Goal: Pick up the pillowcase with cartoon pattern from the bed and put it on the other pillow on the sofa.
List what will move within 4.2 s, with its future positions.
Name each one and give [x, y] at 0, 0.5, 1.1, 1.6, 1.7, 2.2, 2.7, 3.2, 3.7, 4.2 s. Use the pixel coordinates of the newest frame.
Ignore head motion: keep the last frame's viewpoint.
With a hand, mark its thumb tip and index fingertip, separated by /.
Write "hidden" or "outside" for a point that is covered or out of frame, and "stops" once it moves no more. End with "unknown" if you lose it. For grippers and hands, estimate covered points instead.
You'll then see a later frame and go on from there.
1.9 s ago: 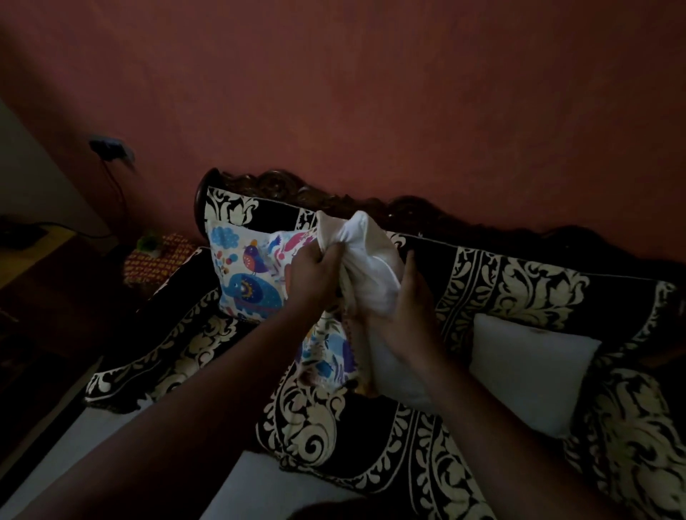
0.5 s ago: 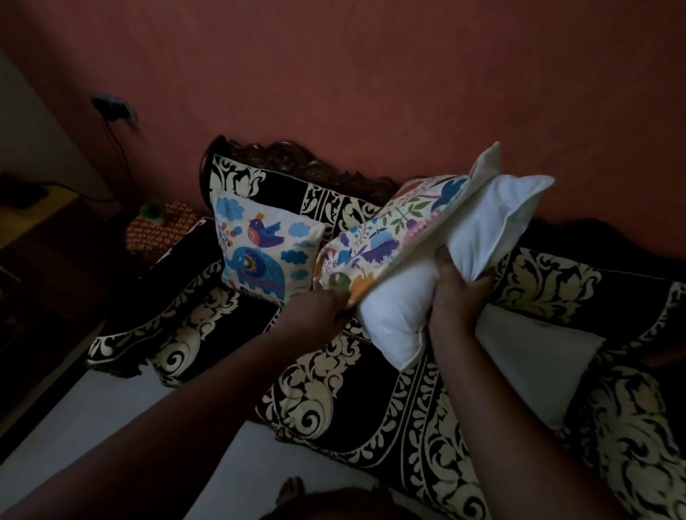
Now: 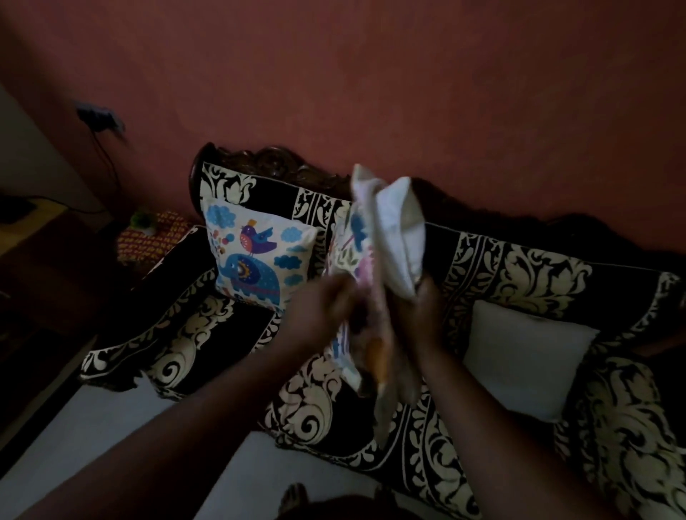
floral pillowcase with purple elephant: [359, 289] [356, 339] [327, 384] [354, 370] [356, 366] [363, 359] [364, 360] [361, 356] [351, 369] [349, 372]
white pillow: [399, 252] [373, 322] [323, 343] [349, 344] [352, 344] [371, 343] [373, 348] [369, 340] [359, 356] hidden
left hand: [366, 282]/[364, 295] [345, 246]/[353, 249] [289, 416]/[300, 379] [320, 390]/[318, 381] [333, 380]/[328, 372] [352, 349]/[346, 344] [339, 352]/[334, 344] [336, 337]/[319, 341] [327, 347]/[329, 338] [371, 427]/[381, 406]
right hand: [386, 282]/[396, 273] [365, 336]/[380, 293] [343, 365]/[333, 328] [369, 357]/[358, 337] [369, 369]/[357, 341] [369, 377]/[367, 381] [385, 388]/[404, 388] [408, 358]/[419, 370] [384, 374]/[385, 386] [395, 429]/[400, 429]

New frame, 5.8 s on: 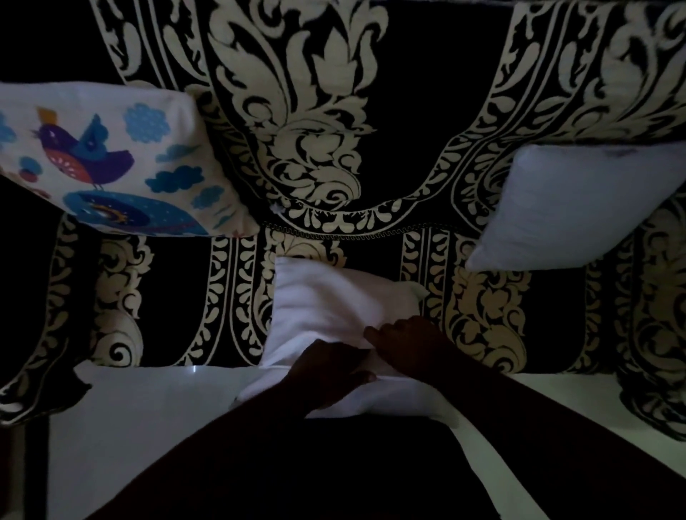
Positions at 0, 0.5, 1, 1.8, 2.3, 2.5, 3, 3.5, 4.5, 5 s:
floral pillowcase with purple elephant: [338, 327] [343, 336] [350, 321] [348, 205] [356, 189] [353, 199] [355, 194] [358, 193] [360, 202] [363, 200]
left hand: [367, 365]/[361, 351] [265, 369]/[280, 356] [291, 399]/[268, 336] [227, 177]/[230, 171] [224, 125]/[222, 126] [215, 104]/[216, 106] [226, 116]/[222, 111] [299, 142]/[298, 97] [252, 121]/[252, 119] [279, 113]/[263, 103]
right hand: [382, 348]/[373, 330] [401, 384]/[400, 354] [424, 354]/[438, 343] [461, 185]/[486, 179] [501, 153]/[493, 158] [516, 138]/[514, 142] [515, 142]/[510, 144] [435, 163]/[443, 121] [496, 137]/[492, 121] [463, 150]/[470, 122]

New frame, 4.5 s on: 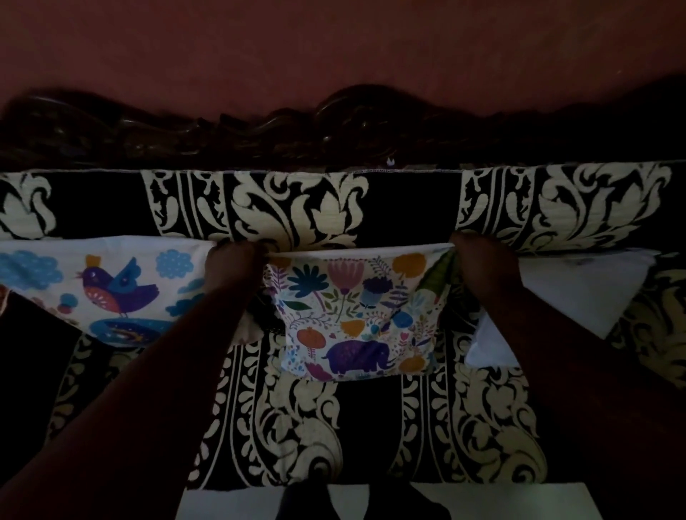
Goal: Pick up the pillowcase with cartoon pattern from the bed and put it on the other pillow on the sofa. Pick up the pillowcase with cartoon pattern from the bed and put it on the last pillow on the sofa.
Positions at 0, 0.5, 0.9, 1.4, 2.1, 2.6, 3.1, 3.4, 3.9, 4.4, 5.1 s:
floral pillowcase with purple elephant: [356, 313] [357, 308] [358, 307] [354, 295] stops
left hand: [262, 259]/[262, 256] [285, 256]/[271, 246] [341, 325]/[308, 303] outside/[308, 495] unknown
right hand: [467, 261]/[461, 248] [441, 273]/[443, 250] [434, 322]/[446, 301] outside/[522, 515] unknown

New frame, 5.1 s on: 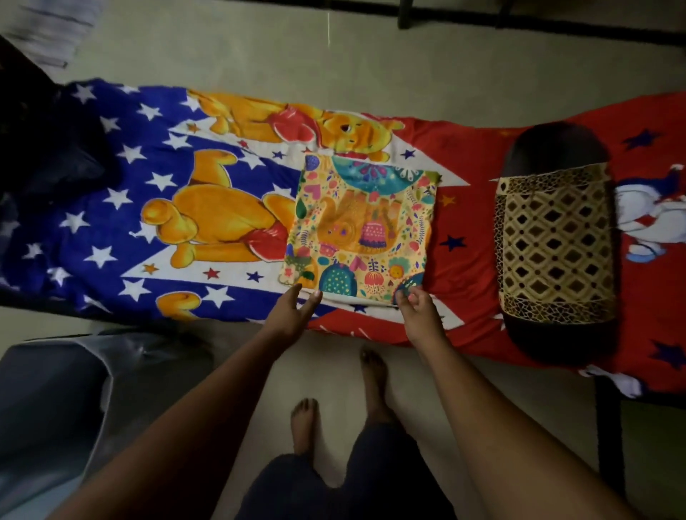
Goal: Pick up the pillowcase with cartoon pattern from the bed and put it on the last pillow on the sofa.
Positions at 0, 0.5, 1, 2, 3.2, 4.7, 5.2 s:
yellow cartoon elephant pillowcase: [361, 228] [364, 225] [347, 215] outside outside outside outside
left hand: [321, 289]/[298, 281] [360, 290]/[340, 287] [363, 294]/[334, 260] outside unknown
right hand: [395, 293]/[406, 290] [403, 282]/[416, 282] [350, 263]/[349, 262] outside outside outside outside

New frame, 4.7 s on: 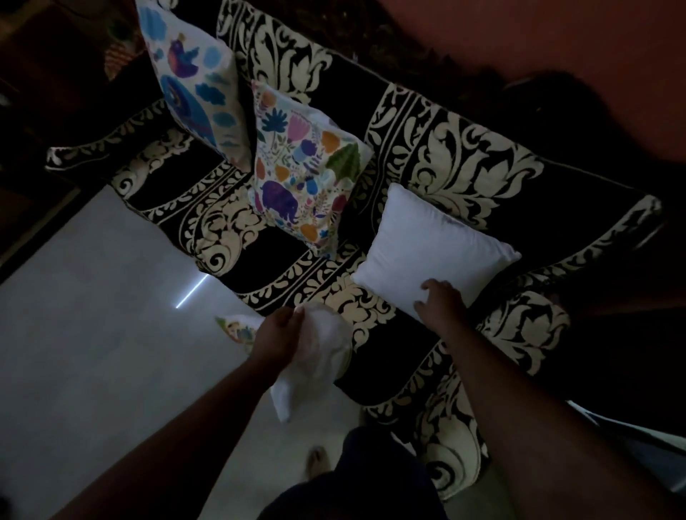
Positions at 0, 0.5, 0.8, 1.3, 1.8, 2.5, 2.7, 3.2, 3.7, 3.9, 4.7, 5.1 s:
white pillow: [431, 255] [427, 255] [423, 274] [398, 298] [302, 334] [186, 376] [162, 388] [182, 385] [216, 439] [262, 412] [273, 361] [268, 375]
yellow cartoon elephant pillowcase: [305, 354] [335, 319] [331, 315] [287, 335] [161, 353] [51, 394] [40, 396] outside [57, 340] [117, 330] [124, 350] [35, 309]
left hand: [300, 307]/[303, 327] [318, 283]/[323, 294] [316, 281]/[319, 290] [253, 289]/[261, 292] [127, 307]/[147, 311] outside/[16, 312] outside outside/[25, 330] [104, 441]/[91, 356] [143, 422]/[158, 379] [129, 291]/[139, 273] [170, 389]/[136, 280]
right hand: [415, 303]/[423, 290] [420, 260]/[452, 222] [407, 292]/[427, 256] [386, 303]/[393, 257] [288, 378]/[287, 316] [172, 473]/[172, 417] [134, 497]/[140, 450] [122, 447]/[117, 381] [111, 405]/[117, 382] [183, 379]/[199, 350] [226, 419]/[285, 362] [226, 369]/[261, 329]

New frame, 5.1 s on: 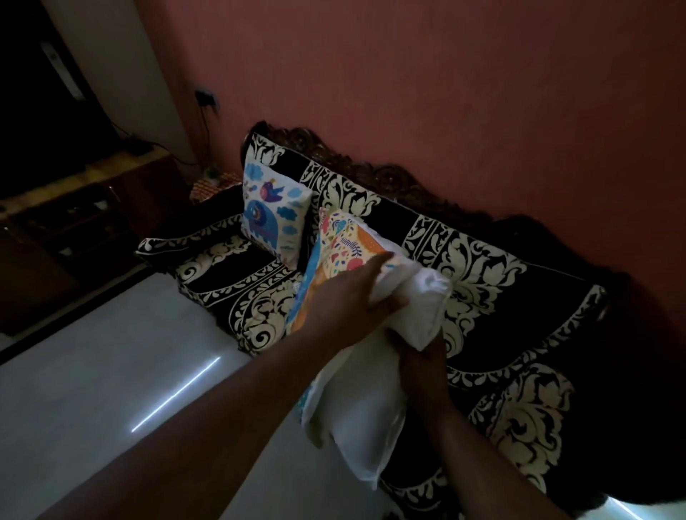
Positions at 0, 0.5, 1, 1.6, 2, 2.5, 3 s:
white pillow: [381, 370] [483, 271] [407, 280] [386, 368] [391, 376] [400, 373] [407, 363]
yellow cartoon elephant pillowcase: [341, 263] [400, 288] [382, 338] [386, 395] [419, 403] [399, 389] [392, 364]
left hand: [405, 299]/[392, 252] [391, 397]/[379, 393] [409, 276]/[382, 269] [341, 322]/[336, 326] [360, 365]/[374, 363] [356, 346]/[347, 349] [380, 323]/[371, 329]
right hand: [388, 330]/[407, 308] [447, 284]/[475, 274] [407, 305]/[423, 287] [373, 380]/[371, 342] [391, 382]/[390, 354] [425, 402]/[424, 404] [425, 406]/[424, 409]

